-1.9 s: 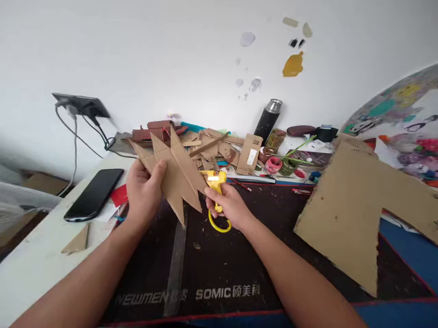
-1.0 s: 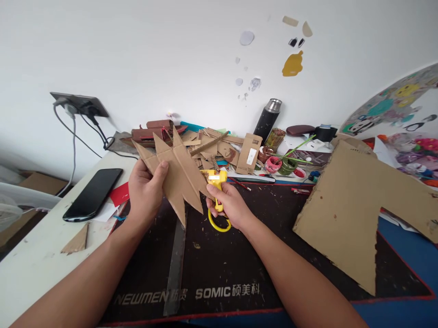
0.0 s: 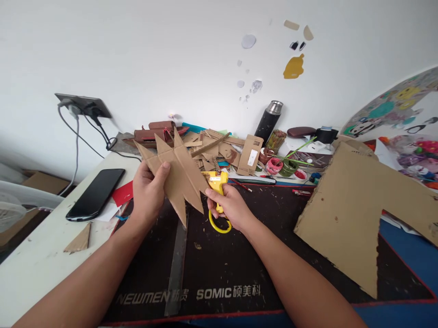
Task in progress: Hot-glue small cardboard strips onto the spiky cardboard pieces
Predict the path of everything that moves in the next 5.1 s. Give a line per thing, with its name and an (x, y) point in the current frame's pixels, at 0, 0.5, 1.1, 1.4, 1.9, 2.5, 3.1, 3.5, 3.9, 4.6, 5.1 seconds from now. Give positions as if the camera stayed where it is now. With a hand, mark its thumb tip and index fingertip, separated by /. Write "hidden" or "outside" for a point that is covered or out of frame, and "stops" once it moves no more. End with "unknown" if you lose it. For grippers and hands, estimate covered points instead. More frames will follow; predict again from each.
spiky cardboard piece: (177, 172) (165, 163) (169, 162) (171, 164) (183, 171) (183, 173) (184, 174) (172, 163) stops
yellow hot glue gun: (217, 182) (221, 178) (220, 176) (225, 173) (227, 175) (224, 176) (226, 174) (227, 174) (224, 177) (228, 175) (230, 175)
left hand: (169, 162)/(165, 157) (162, 162)/(161, 156) (159, 167)/(155, 158) (161, 167)/(158, 158) (176, 175)/(179, 167) (178, 176)/(179, 166) (177, 177)/(180, 166) (162, 168)/(162, 159) (165, 168)/(165, 159) stops
right hand: (202, 189)/(210, 196) (211, 180)/(207, 187) (212, 181)/(209, 190) (215, 177)/(214, 189) (209, 182)/(213, 183) (208, 184)/(210, 185) (212, 180)/(212, 184) (218, 176)/(221, 196) (213, 182)/(211, 195) (219, 180)/(221, 204) (221, 177)/(221, 201)

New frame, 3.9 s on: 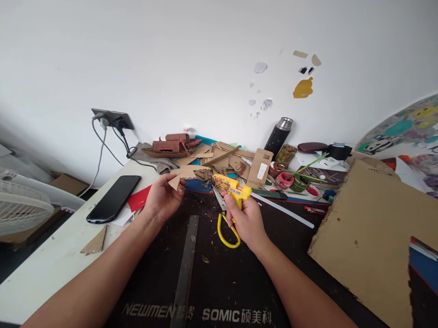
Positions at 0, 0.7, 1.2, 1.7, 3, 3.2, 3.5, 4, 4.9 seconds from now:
yellow hot glue gun: (235, 189) (239, 188) (241, 187) (242, 186) (243, 186) (243, 185) (243, 185) (245, 185) (252, 183)
right hand: (225, 193)/(221, 206) (230, 191)/(231, 217) (233, 189)/(231, 213) (232, 188)/(233, 212) (233, 186)/(233, 210) (233, 187)/(233, 209) (233, 187)/(233, 210) (236, 185)/(234, 207) (245, 181)/(237, 195)

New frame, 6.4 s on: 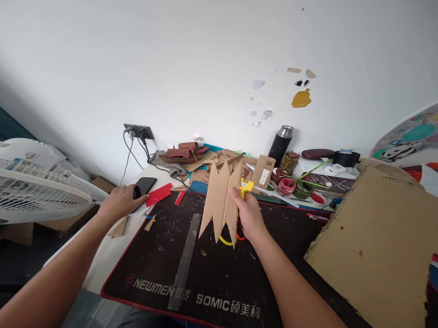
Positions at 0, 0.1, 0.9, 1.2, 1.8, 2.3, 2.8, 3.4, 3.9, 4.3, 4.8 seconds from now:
spiky cardboard piece: (222, 200) (222, 199) (222, 201) (221, 201) (222, 201) (225, 198) (223, 200) (222, 201) (213, 198) (186, 172) (192, 175)
yellow hot glue gun: (245, 188) (246, 188) (243, 188) (242, 188) (243, 188) (246, 187) (244, 187) (243, 187) (239, 188) (234, 186) (234, 188)
left hand: (148, 193)/(135, 188) (149, 192)/(136, 188) (127, 186)/(129, 190) (128, 193)/(132, 198) (190, 177)/(193, 182) (200, 183)/(197, 188) (194, 179)/(187, 192) (199, 180)/(202, 182) (212, 195)/(209, 203) (181, 172)/(182, 173) (183, 177)/(184, 177)
right hand: (230, 186)/(227, 188) (231, 185)/(227, 187) (228, 187)/(226, 190) (226, 189)/(224, 193) (229, 187)/(226, 190) (231, 185)/(228, 189) (229, 186)/(227, 192) (227, 187)/(226, 192) (231, 184)/(227, 195) (226, 187)/(226, 201) (222, 190)/(223, 210)

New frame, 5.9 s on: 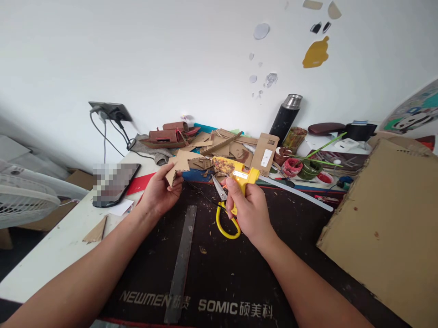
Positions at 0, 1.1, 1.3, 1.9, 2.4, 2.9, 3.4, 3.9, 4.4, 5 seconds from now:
spiky cardboard piece: (185, 162) (185, 162) (186, 162) (185, 162) (185, 163) (183, 163) (183, 163) (183, 165) (199, 184) (227, 166)
yellow hot glue gun: (241, 174) (240, 173) (241, 173) (241, 173) (241, 173) (241, 173) (234, 175) (243, 171) (233, 176) (250, 179)
left hand: (174, 167)/(174, 166) (174, 166)/(175, 166) (174, 166)/(175, 166) (174, 166)/(175, 167) (173, 166)/(175, 167) (173, 166)/(174, 166) (172, 166)/(173, 166) (179, 167)/(181, 167) (196, 184)/(196, 185) (180, 158)/(202, 178)
right hand: (227, 175)/(225, 197) (227, 174)/(224, 194) (227, 174)/(225, 194) (227, 175)/(229, 198) (225, 175)/(230, 199) (226, 176)/(229, 197) (219, 179)/(225, 202) (231, 170)/(226, 186) (228, 174)/(226, 196) (238, 167)/(241, 187)

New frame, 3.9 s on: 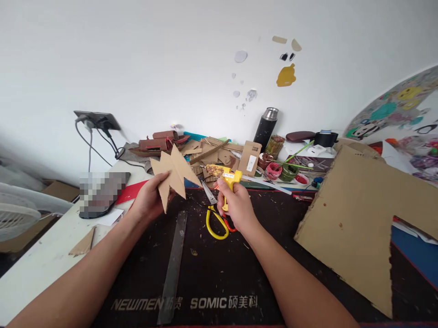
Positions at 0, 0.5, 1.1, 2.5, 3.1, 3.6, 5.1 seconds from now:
spiky cardboard piece: (174, 172) (189, 189) (214, 172) (218, 172) (220, 171) (218, 172) (217, 174)
yellow hot glue gun: (228, 176) (219, 181) (235, 182) (239, 182) stops
left hand: (170, 174)/(171, 174) (186, 190)/(186, 191) (171, 166)/(192, 184) (209, 201)/(200, 212) (205, 212)/(203, 197) (201, 204)/(205, 204) (197, 214)/(205, 216)
right hand: (218, 176)/(214, 190) (214, 179)/(214, 199) (224, 173)/(228, 190) (227, 171)/(232, 188) stops

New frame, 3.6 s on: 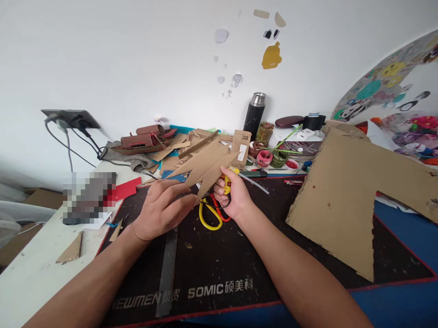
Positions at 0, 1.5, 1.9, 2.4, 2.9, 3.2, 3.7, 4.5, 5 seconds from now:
spiky cardboard piece: (207, 164) (206, 166) (207, 165) (194, 173) (143, 152) (142, 154) (145, 155) (157, 160) (163, 162)
yellow hot glue gun: (230, 174) (230, 174) (230, 173) (221, 172) (206, 172) (188, 190) (189, 193) (182, 206) (182, 206)
left hand: (191, 198)/(195, 198) (187, 208)/(195, 210) (151, 171)/(152, 176) (159, 168)/(175, 179) (141, 162)/(146, 163) (135, 164)/(144, 160) (138, 165)/(148, 162) (151, 167)/(153, 170) (162, 171)/(157, 172)
right hand: (219, 164)/(225, 178) (218, 163)/(224, 176) (219, 164)/(225, 176) (208, 169)/(214, 183) (195, 178)/(200, 191) (190, 200)/(193, 195) (190, 201)/(196, 196) (191, 187)/(193, 195) (194, 176)/(191, 191)

